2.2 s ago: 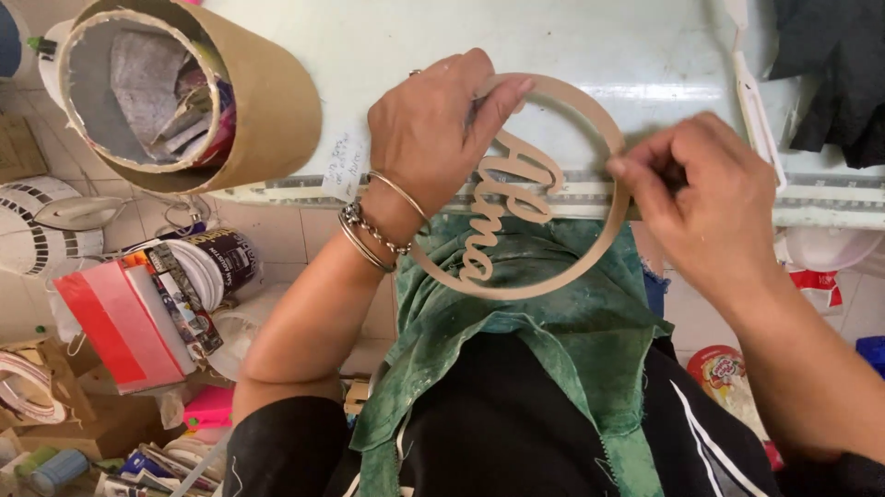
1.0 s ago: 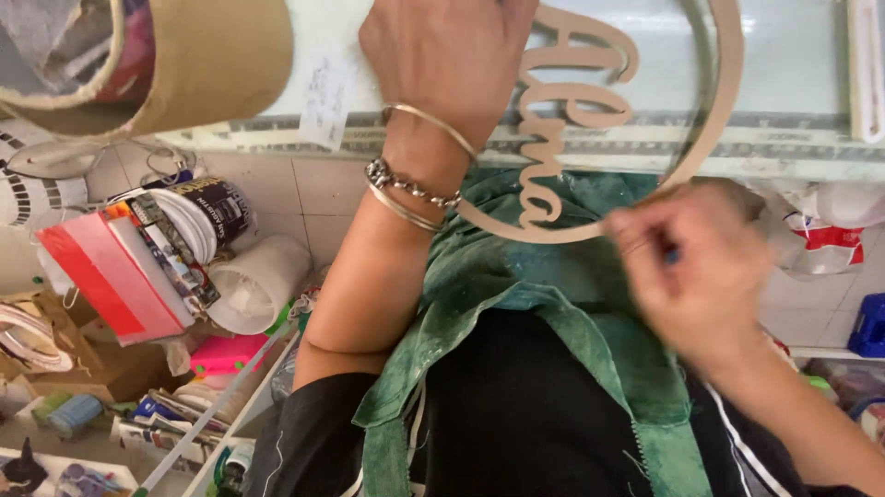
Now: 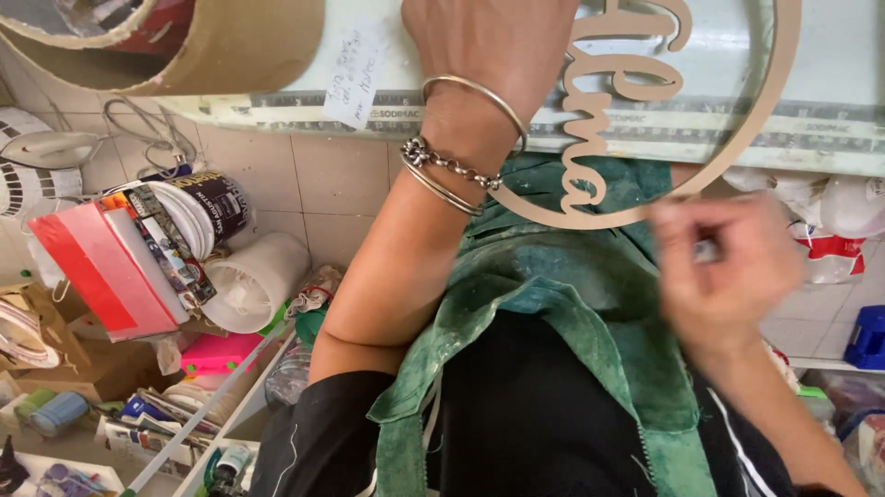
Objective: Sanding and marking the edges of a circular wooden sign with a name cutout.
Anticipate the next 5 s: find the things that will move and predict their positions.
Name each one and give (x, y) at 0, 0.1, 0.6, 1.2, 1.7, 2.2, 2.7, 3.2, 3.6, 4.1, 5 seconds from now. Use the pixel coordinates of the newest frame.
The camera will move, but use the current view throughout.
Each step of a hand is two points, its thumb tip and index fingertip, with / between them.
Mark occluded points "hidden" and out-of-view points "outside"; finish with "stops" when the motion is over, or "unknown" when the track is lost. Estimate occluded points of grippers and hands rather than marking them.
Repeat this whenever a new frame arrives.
round wooden "Alma" name sign: hidden (623, 75) (605, 72) (619, 78) (617, 74) (625, 62) (625, 67) (623, 64) (628, 88) (650, 79) (645, 93)
small piece of sandpaper: (655, 210) (680, 220) (698, 191) (675, 204) (702, 182) (713, 178) (724, 173) (736, 169) (693, 200) (500, 179) (483, 165)
right hand: (657, 210)/(665, 224) (694, 205)/(705, 215) (713, 186)/(717, 195) (668, 210)/(670, 218) (720, 182)/(709, 193) (657, 205)/(623, 225) (710, 189)/(675, 215) (750, 175)/(750, 162) (723, 183)/(695, 180) (513, 175)/(518, 183) (494, 153)/(497, 168)

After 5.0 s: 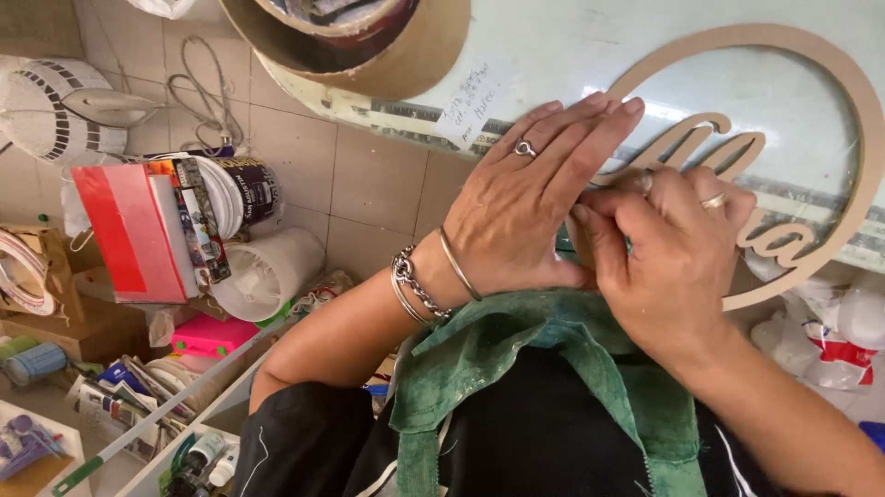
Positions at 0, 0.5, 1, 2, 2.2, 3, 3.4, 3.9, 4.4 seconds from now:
round wooden "Alma" name sign: (730, 168) (722, 170) (721, 171) (706, 192) (710, 195) (719, 187) (740, 177) (749, 209) (795, 279)
small piece of sandpaper: (579, 204) (604, 275) (775, 314) (771, 302) (760, 309) (690, 221) (697, 211) (743, 223) hidden
left hand: (607, 239)/(630, 114) (636, 313)/(634, 114) (500, 301)/(517, 266) (693, 184)/(707, 73) (688, 172)/(704, 77) (691, 153)/(690, 50) (693, 158)/(690, 57) (702, 189)/(669, 145) (765, 254)/(701, 208)
right hand: (593, 195)/(593, 209) (638, 261)/(624, 273) (795, 321)/(790, 313) (784, 308)/(778, 302) (794, 322)/(782, 303) (697, 218)/(705, 225) (704, 214)/(708, 215) (754, 237)/(756, 223) outside

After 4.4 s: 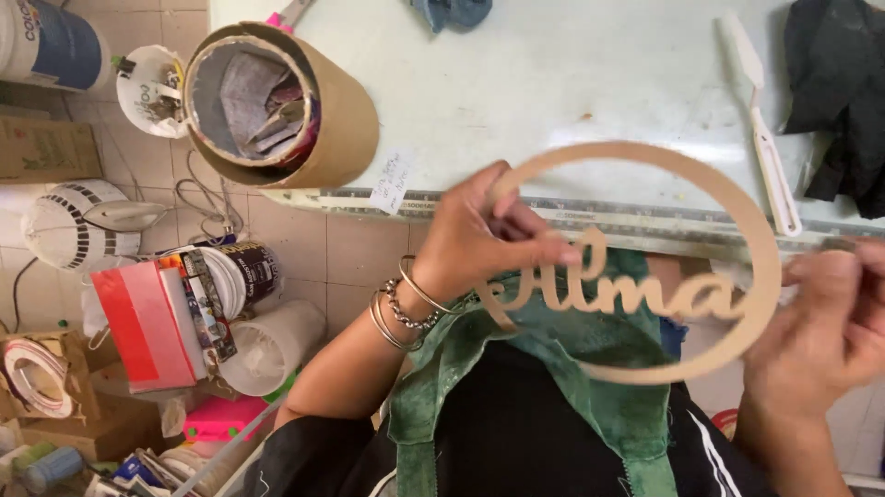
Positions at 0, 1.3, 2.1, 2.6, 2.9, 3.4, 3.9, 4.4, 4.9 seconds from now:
round wooden "Alma" name sign: (629, 269) (647, 331) (655, 332) (652, 327) stops
small piece of sandpaper: hidden hidden hidden (635, 290) (628, 325) (625, 324) (635, 308) (629, 327) (636, 325)
left hand: (570, 252)/(523, 227) (609, 328)/(549, 281) (614, 330)/(569, 281) (614, 325)/(565, 280) (599, 318)/(528, 281) (598, 313)/(527, 275) (601, 318)/(534, 282) stops
right hand: (799, 262)/(806, 258) (632, 323)/(616, 324) (630, 325)/(620, 329) (652, 292)/(645, 287) (675, 347)/(643, 331) (634, 315)/(628, 313) (634, 319)/(616, 311) (624, 337)/(622, 335) (614, 336)/(621, 320)

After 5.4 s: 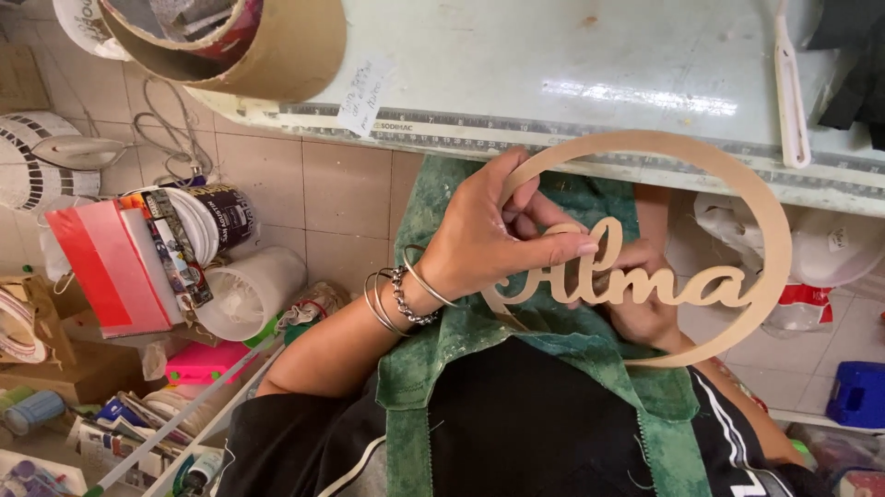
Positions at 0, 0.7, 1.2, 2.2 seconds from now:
round wooden "Alma" name sign: (636, 255) (642, 260) (645, 261) (645, 151)
left hand: (588, 249)/(517, 214) (594, 253)/(516, 216) (593, 255)/(517, 216) (532, 168)/(485, 30)
right hand: (619, 282)/(582, 304) (587, 292)/(568, 279) (622, 296)/(600, 301) (739, 244)/(743, 238)

